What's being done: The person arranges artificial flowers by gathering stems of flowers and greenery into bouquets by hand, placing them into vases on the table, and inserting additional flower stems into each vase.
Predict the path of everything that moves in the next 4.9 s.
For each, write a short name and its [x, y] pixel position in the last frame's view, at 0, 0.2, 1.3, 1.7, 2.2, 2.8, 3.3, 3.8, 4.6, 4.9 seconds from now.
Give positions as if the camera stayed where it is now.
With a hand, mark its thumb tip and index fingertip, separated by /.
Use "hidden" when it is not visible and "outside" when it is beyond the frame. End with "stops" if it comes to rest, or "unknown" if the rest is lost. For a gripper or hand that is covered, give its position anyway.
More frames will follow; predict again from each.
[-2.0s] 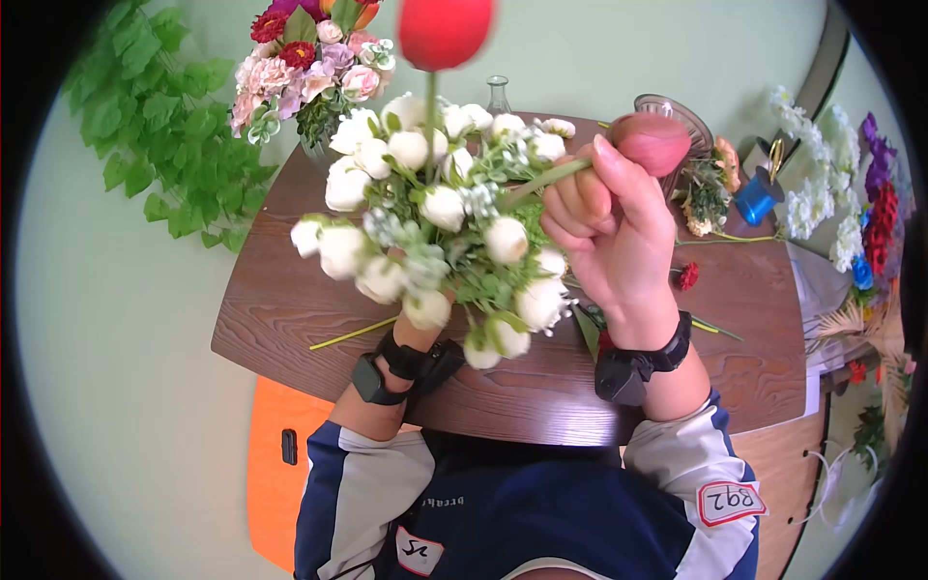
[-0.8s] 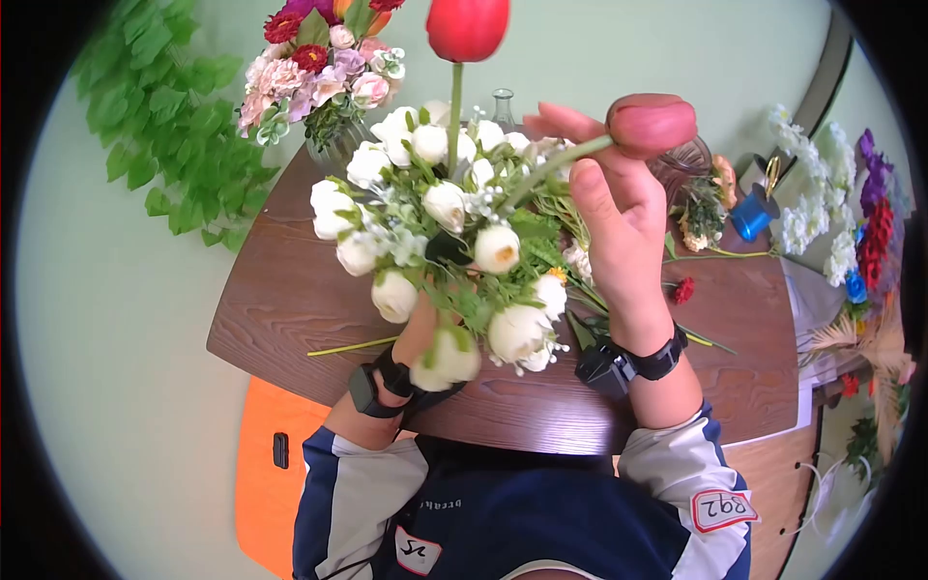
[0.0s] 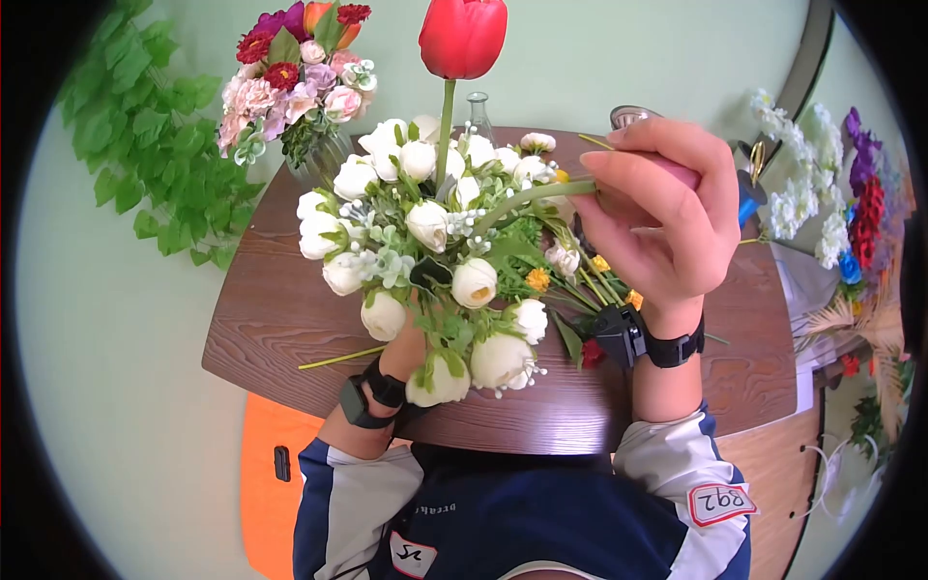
white rose bouquet with red and pink tulips: [428, 254] [437, 260] [464, 278] [479, 291] [429, 255] [439, 260] [444, 261] [448, 253] [515, 298] [512, 285]
left hand: [440, 307]/[451, 270] [453, 320]/[454, 273] [436, 316]/[465, 293] [434, 320]/[473, 304] [407, 295]/[462, 269] [422, 299]/[465, 283] [429, 291]/[481, 293] [443, 299]/[475, 264] [487, 349]/[493, 309] [498, 337]/[495, 303]
right hand: [587, 184]/[598, 154] [586, 189]/[606, 168] [607, 199]/[642, 180] [644, 201]/[672, 202] [582, 158]/[706, 68] [603, 193]/[572, 165] [612, 169]/[585, 139] [561, 145]/[537, 124] [582, 170]/[578, 153] [595, 150]/[571, 144]

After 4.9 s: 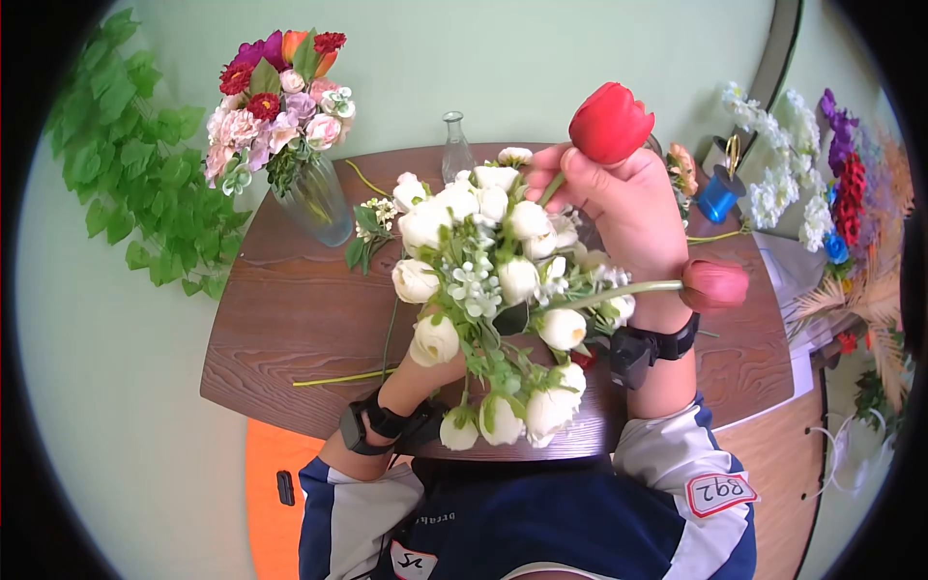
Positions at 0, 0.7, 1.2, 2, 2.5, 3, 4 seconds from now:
white rose bouquet with red and pink tulips: [496, 297] [507, 307] [490, 292] [516, 299] [358, 263] [337, 239] [304, 252]
green fern sprig with small yellow flower: [496, 275] [496, 275] [496, 275] [496, 275] [496, 275] [496, 275] [496, 239]
left hand: [486, 349]/[481, 316] [489, 350]/[491, 306] [479, 337]/[481, 308] [498, 333]/[500, 301] [418, 302]/[411, 278] [376, 281]/[366, 275] [374, 260]/[350, 245]
right hand: [559, 163]/[537, 159] [583, 167]/[521, 159] [564, 167]/[534, 127] [563, 168]/[545, 188] [508, 159]/[497, 163] [627, 157]/[619, 150] [574, 273]/[564, 255]

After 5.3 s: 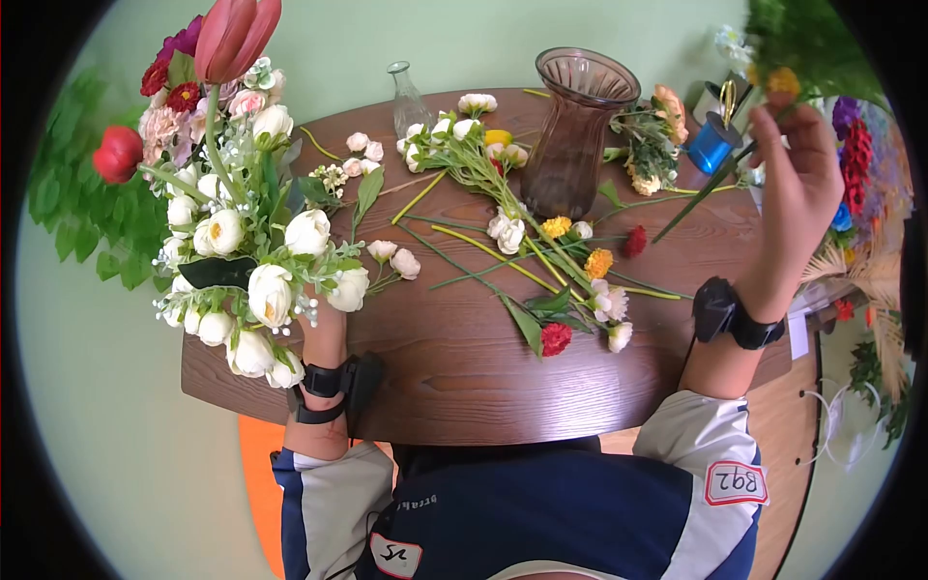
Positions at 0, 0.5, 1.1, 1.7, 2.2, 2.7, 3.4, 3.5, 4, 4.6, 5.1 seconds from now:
white rose bouquet with red and pink tulips: [249, 249] [253, 267] [254, 258] [317, 243] hidden hidden hidden hidden hidden hidden hidden
green fern sprig with small yellow flower: [798, 58] [450, 120] [400, 302] stops
white rose spray with branching green stem: [464, 162] [464, 162] [464, 162] [424, 35] outside outside [688, 68] [664, 25] [712, 89] [541, 53] [498, 60]
left hand: [331, 258]/[312, 237] [315, 289]/[303, 263] [337, 290]/[320, 262] [353, 277]/[344, 247] unknown
right hand: [755, 110]/[764, 94] [522, 214]/[514, 194] [518, 234]/[531, 204] [557, 173]/[554, 170] [539, 82]/[519, 78] [453, 107]/[432, 118] [443, 204]/[431, 188] [441, 194]/[431, 183] [439, 218]/[425, 202] [400, 249]/[384, 226] [412, 260]/[395, 246]

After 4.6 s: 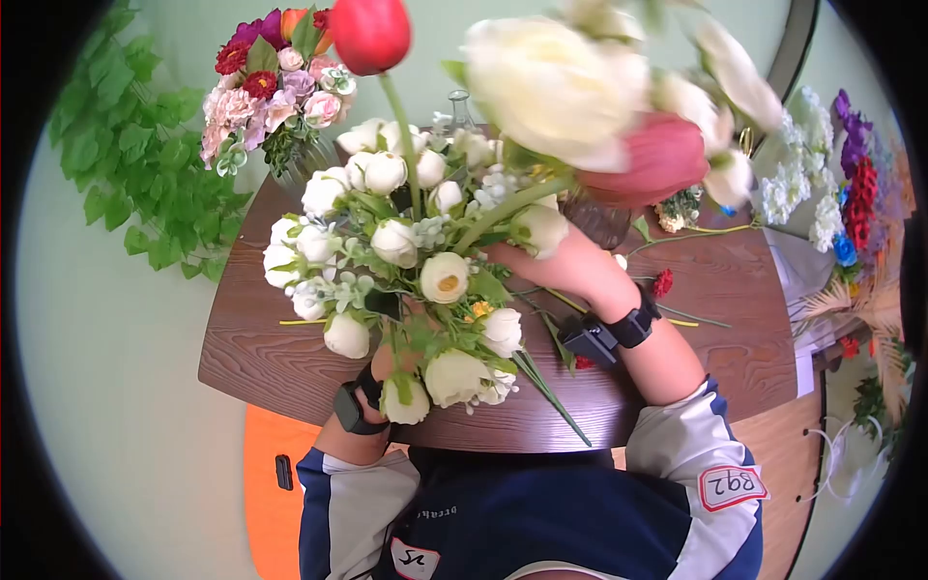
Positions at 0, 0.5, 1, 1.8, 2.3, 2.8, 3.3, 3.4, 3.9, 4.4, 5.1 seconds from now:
white rose bouquet with red and pink tulips: hidden hidden hidden [417, 262] [401, 239] [398, 229] [424, 248] [423, 249] [409, 250] [240, 229] [260, 232]
green fern sprig with small yellow flower: [478, 304] [478, 304] [478, 304] [478, 304] [478, 304] [478, 304] [478, 304] [478, 304] [478, 304] [478, 304] [470, 177]
white rose spray with branching green stem: [602, 101] [564, 103] [526, 78] [514, 123] [476, 100] [463, 100] [525, 131] [524, 132] [505, 141] [236, 128] [253, 122]
right hand: [480, 258]/[466, 236] [485, 270]/[470, 256] [477, 256]/[466, 232] [460, 273]/[452, 259] [492, 220]/[497, 214] [517, 171]/[508, 133] [524, 181]/[515, 148] [516, 182]/[508, 151] [505, 195]/[494, 162] [553, 217]/[557, 197] [488, 247]/[496, 236]

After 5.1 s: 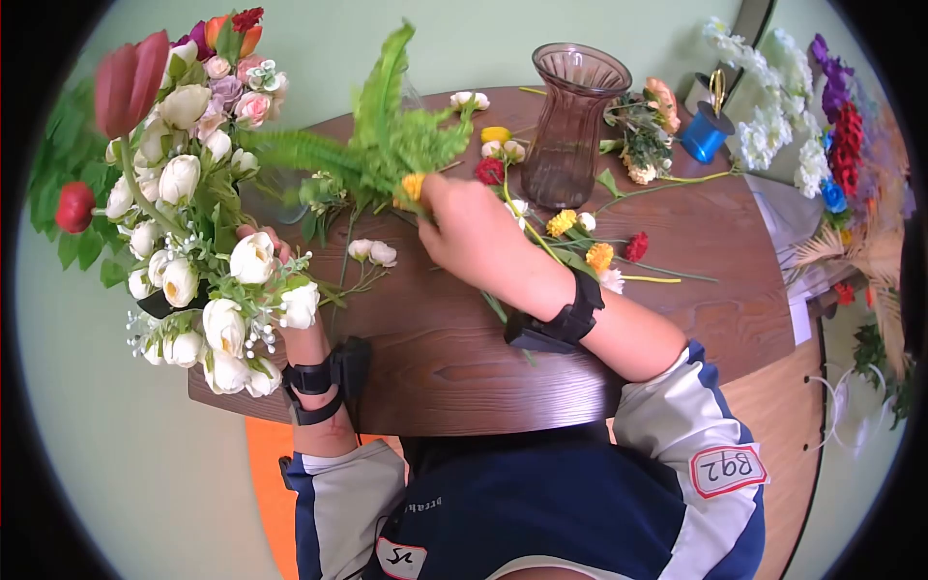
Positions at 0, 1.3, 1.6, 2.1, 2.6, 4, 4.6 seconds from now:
white rose bouquet with red and pink tulips: [206, 246] [346, 240] [339, 221] [341, 221] [354, 209] [399, 241] [364, 229]
green fern sprig with small yellow flower: [394, 152] [448, 128] [448, 128] [448, 128] hidden hidden hidden
white rose spray with branching green stem: [188, 138] [383, 110] [369, 97] [373, 95] [402, 98] [477, 122] [432, 87]
yellow tulip with green leaves: [494, 135] hidden hidden [757, 37] [896, 200] [854, 230] [637, 28]
left hand: [237, 231]/[262, 243] [315, 245]/[314, 240] [328, 241]/[321, 234] [343, 267]/[330, 253] [361, 268]/[348, 247] [362, 327]/[365, 300] [383, 294]/[380, 263]
right hand: [431, 222]/[439, 210] [511, 163]/[518, 134] [504, 157]/[502, 152] [694, 28]/[651, 5] [866, 176]/[844, 123] [800, 211]/[754, 139] [438, 134]/[441, 134]

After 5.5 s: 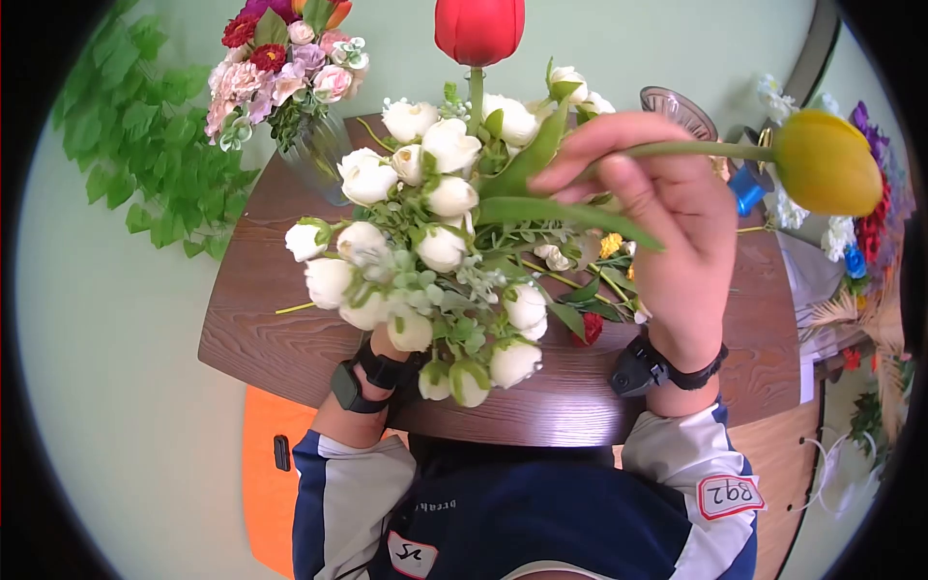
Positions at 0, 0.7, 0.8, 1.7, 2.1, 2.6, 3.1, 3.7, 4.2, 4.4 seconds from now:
white rose bouquet with red and pink tulips: [435, 254] [438, 259] [434, 260] [424, 230] [429, 246] [415, 226] [361, 203] [433, 242] [452, 263] [449, 262]
white rose spray with branching green stem: [525, 119] [521, 126] [525, 127] [487, 102] [489, 118] [463, 99] [369, 79] [491, 110] [523, 148] [482, 185]
yellow tulip with green leaves: [826, 162] [696, 113] [694, 131] [667, 122] [634, 89] [643, 109] [424, 1] [711, 160] [628, 87] [556, 133]
left hand: [425, 314]/[424, 285] [426, 302]/[427, 276] [422, 320]/[423, 294] [422, 299]/[424, 276] [416, 310]/[419, 285] [411, 299]/[416, 276] [395, 315]/[400, 291] [387, 344]/[395, 319] [403, 328]/[414, 305] [386, 339]/[398, 316]
right hand: [613, 154]/[575, 137] [545, 174]/[528, 179] [544, 187]/[529, 192] [571, 139]/[550, 138] [578, 130]/[546, 152] [554, 157]/[528, 135] [548, 156]/[550, 147] [520, 186]/[533, 132] [587, 181]/[573, 170] [578, 178]/[561, 162]

